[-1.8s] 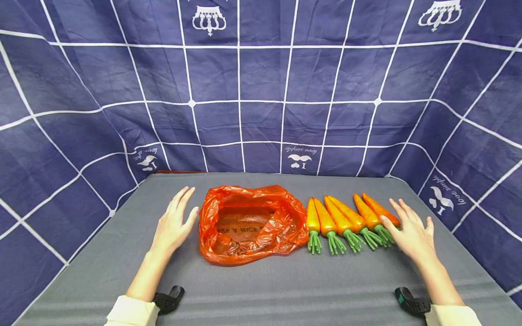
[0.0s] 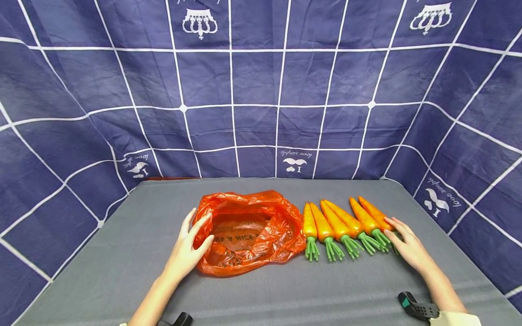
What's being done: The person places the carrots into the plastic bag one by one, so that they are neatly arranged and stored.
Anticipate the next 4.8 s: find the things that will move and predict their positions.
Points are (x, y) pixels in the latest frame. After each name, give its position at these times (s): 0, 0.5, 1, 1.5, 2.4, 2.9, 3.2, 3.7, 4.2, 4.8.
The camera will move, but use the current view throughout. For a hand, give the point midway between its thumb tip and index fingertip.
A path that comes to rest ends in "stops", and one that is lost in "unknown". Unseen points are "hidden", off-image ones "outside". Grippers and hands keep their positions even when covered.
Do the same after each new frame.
orange toy carrot: (378, 216) (381, 217) (380, 218) (386, 215) (368, 202) (348, 202) (332, 208) (309, 222) (292, 240) (272, 248)
right hand: (387, 226) (390, 228) (391, 229) (395, 224) (375, 214) (356, 218) (340, 225) (319, 242) (300, 261) (278, 267)

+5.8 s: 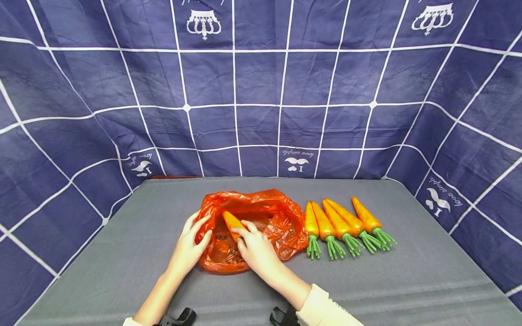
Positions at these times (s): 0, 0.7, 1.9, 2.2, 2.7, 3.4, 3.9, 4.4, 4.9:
orange toy carrot: (235, 226) (221, 230) (223, 236) stops
right hand: (230, 237) (214, 242) (238, 238) (261, 227) (302, 215) (357, 204) (367, 212) (366, 221) (368, 224)

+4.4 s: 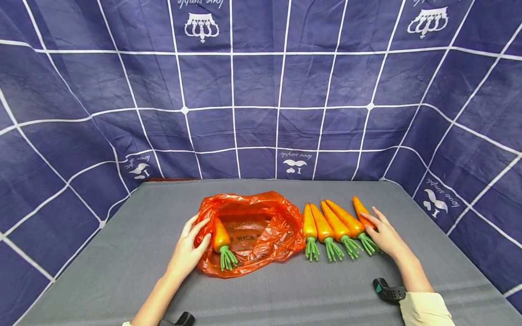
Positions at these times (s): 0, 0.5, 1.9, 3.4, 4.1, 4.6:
orange toy carrot: (364, 216) (365, 218) (347, 201) (274, 239) (268, 248) (248, 235)
right hand: (364, 222) (367, 226) (347, 209) (276, 257) (266, 262) (244, 246)

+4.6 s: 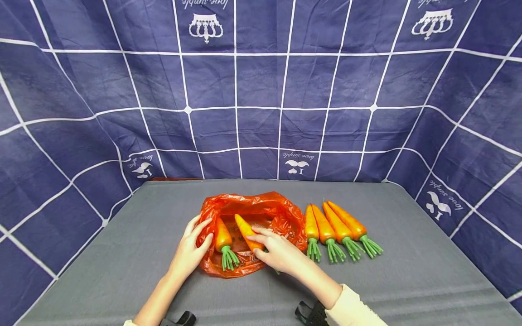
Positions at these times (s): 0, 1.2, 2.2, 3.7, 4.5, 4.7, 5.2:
orange toy carrot: (250, 235) (230, 226) (233, 231) stops
right hand: (246, 246) (224, 235) (230, 234) (283, 228) (330, 222) (339, 221) (350, 225)

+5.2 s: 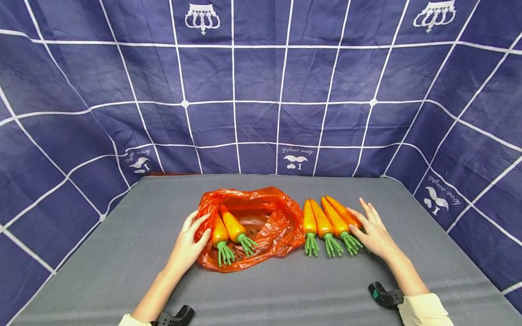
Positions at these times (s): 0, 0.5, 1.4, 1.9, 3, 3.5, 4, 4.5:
orange toy carrot: (347, 216) (348, 220) (351, 214) (343, 203) (293, 228) (273, 232) (254, 223) (245, 220)
right hand: (348, 221) (347, 226) (351, 222) (343, 216) (293, 248) (274, 250) (252, 235) (243, 231)

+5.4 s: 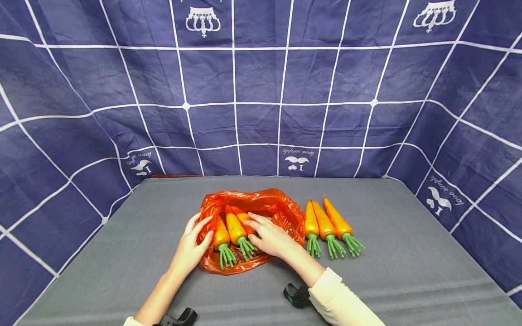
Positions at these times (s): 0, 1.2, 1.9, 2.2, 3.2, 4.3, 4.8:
orange toy carrot: (340, 223) (340, 223) (340, 223) (340, 223) (338, 221) (324, 213) (309, 224)
right hand: (242, 231) (294, 217) (337, 218) (340, 222) (337, 229) (323, 226) (309, 238)

